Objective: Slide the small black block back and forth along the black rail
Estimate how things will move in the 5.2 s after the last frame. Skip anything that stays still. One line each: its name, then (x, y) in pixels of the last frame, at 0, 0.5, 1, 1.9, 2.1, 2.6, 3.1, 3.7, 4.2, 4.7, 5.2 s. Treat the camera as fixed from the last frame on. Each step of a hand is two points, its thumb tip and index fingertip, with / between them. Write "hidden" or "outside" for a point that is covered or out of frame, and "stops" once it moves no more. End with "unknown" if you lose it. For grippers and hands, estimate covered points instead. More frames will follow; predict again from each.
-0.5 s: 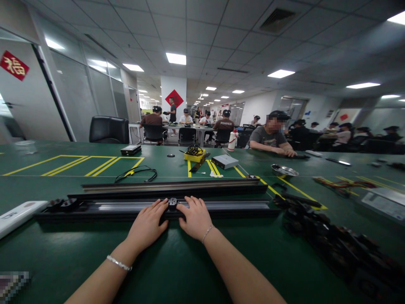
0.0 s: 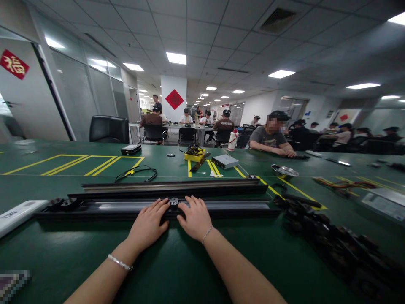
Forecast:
right hand: (178, 216)/(179, 206) (177, 208)/(178, 198) (177, 208)/(178, 197) (176, 205)/(178, 199) (174, 206)/(178, 199) (175, 205)/(178, 200) (176, 205)/(178, 200) stops

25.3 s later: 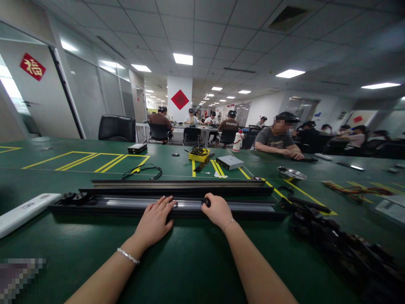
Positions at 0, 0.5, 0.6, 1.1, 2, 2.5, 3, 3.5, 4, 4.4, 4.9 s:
small black slider block: (207, 201) (207, 200) (208, 201) (208, 201) (210, 201) (210, 202) (211, 201) (212, 201) (213, 201) stops
right hand: (205, 204)/(205, 200) (205, 204)/(205, 200) (206, 204)/(206, 200) (207, 204)/(207, 201) (208, 205)/(208, 201) (209, 205)/(208, 200) (210, 205)/(209, 200) (210, 205)/(209, 200) (211, 205)/(210, 201) stops

